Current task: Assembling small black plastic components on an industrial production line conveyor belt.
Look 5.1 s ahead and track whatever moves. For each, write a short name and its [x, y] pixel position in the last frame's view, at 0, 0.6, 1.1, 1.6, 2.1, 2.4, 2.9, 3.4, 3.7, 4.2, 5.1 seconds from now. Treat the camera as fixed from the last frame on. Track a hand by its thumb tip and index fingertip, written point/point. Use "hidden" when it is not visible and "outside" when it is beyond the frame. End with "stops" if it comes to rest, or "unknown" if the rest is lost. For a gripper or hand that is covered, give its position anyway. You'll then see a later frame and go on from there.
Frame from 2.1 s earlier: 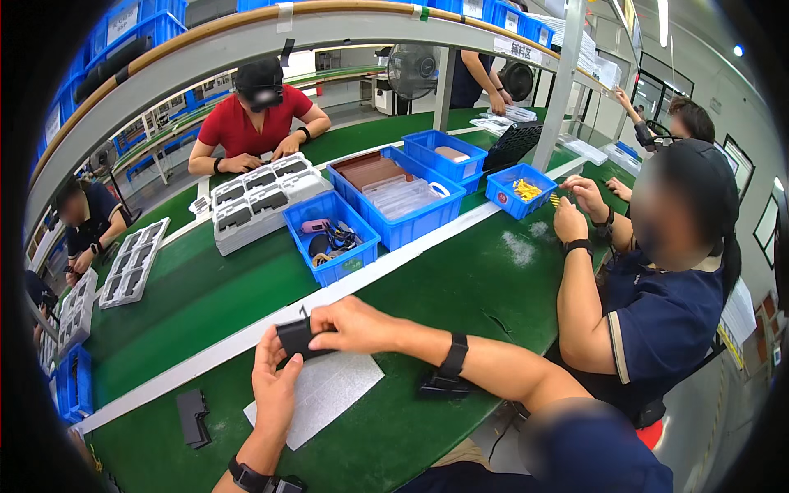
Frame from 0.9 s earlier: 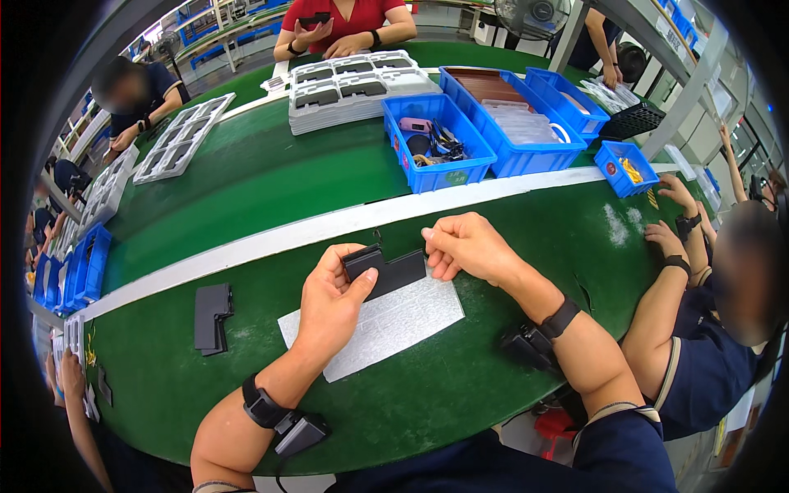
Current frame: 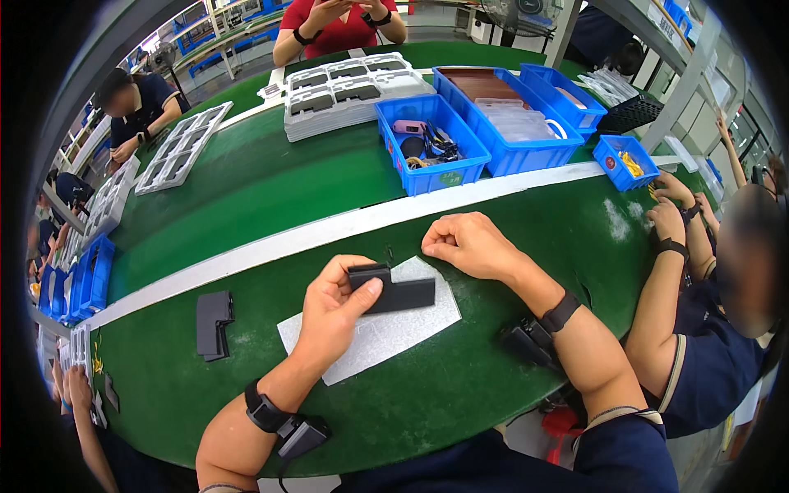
black L-shaped plastic component: [392, 291] [408, 306] stops
left hand: [379, 283]/[374, 266] [399, 301]/[396, 286] stops
right hand: [429, 256]/[432, 248] [439, 256]/[438, 253] [436, 261]/[440, 259] [442, 260]/[441, 257] [440, 254]/[439, 252] [434, 250]/[438, 249] [432, 256]/[430, 245] [429, 255]/[433, 254] [430, 253]/[432, 252] [431, 253]/[433, 251] [446, 228]/[445, 226]

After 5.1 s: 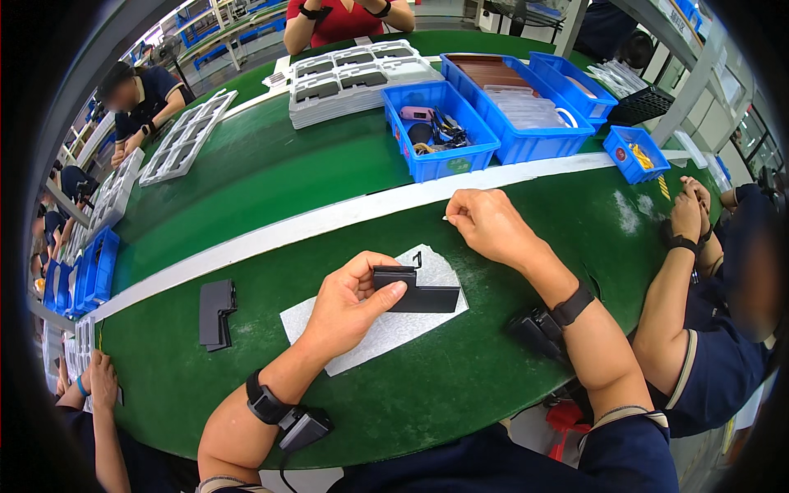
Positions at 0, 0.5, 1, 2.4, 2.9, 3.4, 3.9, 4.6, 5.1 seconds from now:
right hand: [454, 216]/[453, 214] [456, 226]/[452, 223] [439, 240]/[448, 234] [447, 244]/[451, 235] [460, 237]/[453, 230] [458, 230]/[452, 224] [459, 225]/[456, 217] [465, 220]/[463, 215] [463, 225]/[465, 222]

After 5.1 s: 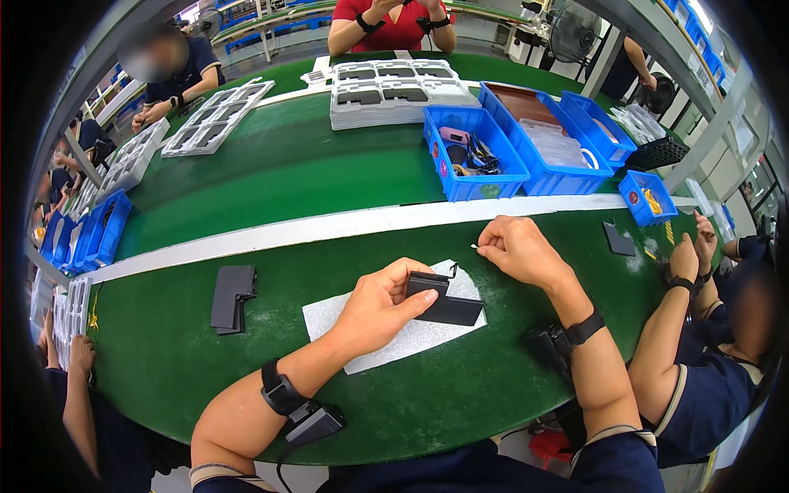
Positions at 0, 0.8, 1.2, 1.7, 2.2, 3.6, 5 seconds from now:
right hand: [486, 247]/[488, 244] [477, 230]/[469, 222] [481, 228]/[478, 226] [488, 218]/[486, 216] [490, 217]/[487, 213] [508, 193]/[505, 200] [651, 202]/[650, 204]

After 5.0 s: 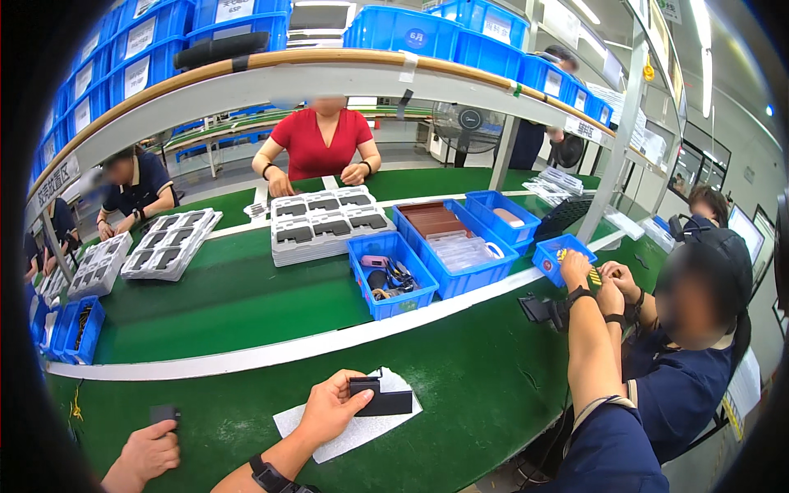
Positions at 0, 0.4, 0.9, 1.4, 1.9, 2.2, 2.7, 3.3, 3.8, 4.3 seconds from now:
black L-shaped plastic component: [380, 398] [373, 393] [363, 394] [357, 392] [367, 390] [365, 393] [366, 394] [361, 391] [357, 390] [351, 388]
left hand: [370, 392]/[368, 380] [365, 387]/[362, 370] [359, 377]/[360, 368] [354, 374]/[356, 372] [356, 376]/[359, 375] [357, 377]/[361, 373] [365, 382]/[370, 380] [359, 380]/[359, 379] [358, 379]/[356, 376] [362, 384]/[357, 370]
right hand: [568, 257]/[568, 258] [510, 245]/[513, 236] [369, 369]/[365, 353] [380, 368]/[375, 367] [379, 368]/[381, 368] [382, 377]/[379, 374] [380, 376]/[384, 377] [375, 378]/[374, 368] [371, 379]/[366, 369] [371, 380]/[375, 374]

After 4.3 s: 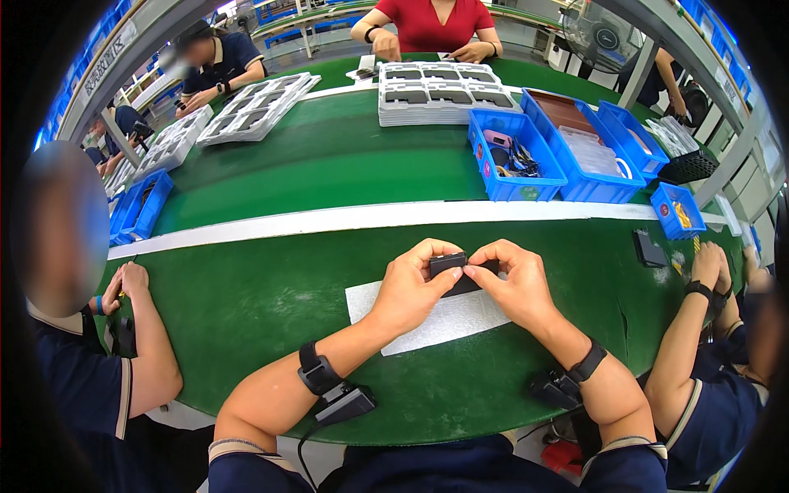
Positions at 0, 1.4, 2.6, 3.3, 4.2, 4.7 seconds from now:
black L-shaped plastic component: [455, 274] [326, 275] stops
black L-shaped plastic component: hidden hidden [612, 242] [518, 249] [508, 240] [517, 241]
black L-shaped plastic component: [650, 250] [650, 250] [612, 235] [524, 242] [517, 231] [522, 233]
left hand: [458, 272]/[456, 255] [381, 231]/[378, 229] [475, 309]/[480, 302] [464, 304]/[467, 299] stops
right hand: [470, 269]/[476, 264] [462, 258]/[462, 254] [614, 227]/[627, 241] [515, 266]/[523, 224] [514, 262]/[496, 232] [530, 267]/[500, 244]

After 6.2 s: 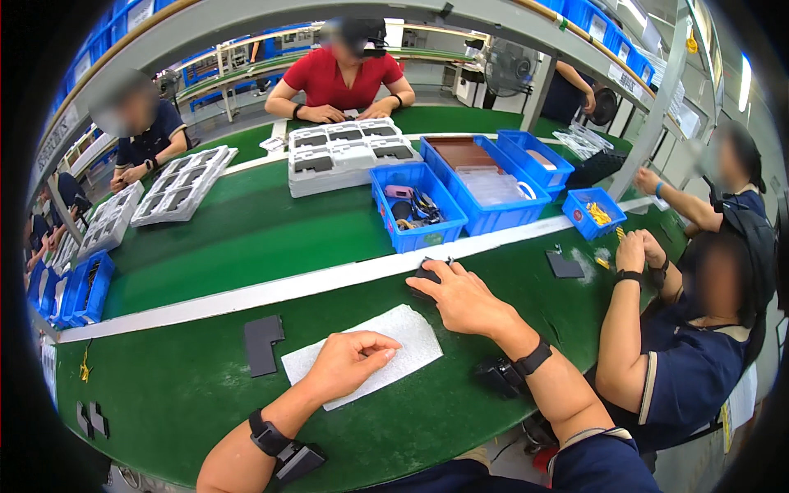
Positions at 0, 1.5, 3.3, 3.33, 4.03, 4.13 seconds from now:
black L-shaped plastic component: [427, 275] [386, 320] [392, 334] stops
left hand: [393, 354]/[397, 347] [379, 323]/[376, 311] [377, 327]/[380, 318] [378, 326]/[380, 317] stops
right hand: [444, 302]/[416, 283] [400, 324]/[406, 312] [402, 320]/[396, 316] [403, 319]/[396, 316] [397, 319]/[394, 317] [396, 321]/[395, 319]

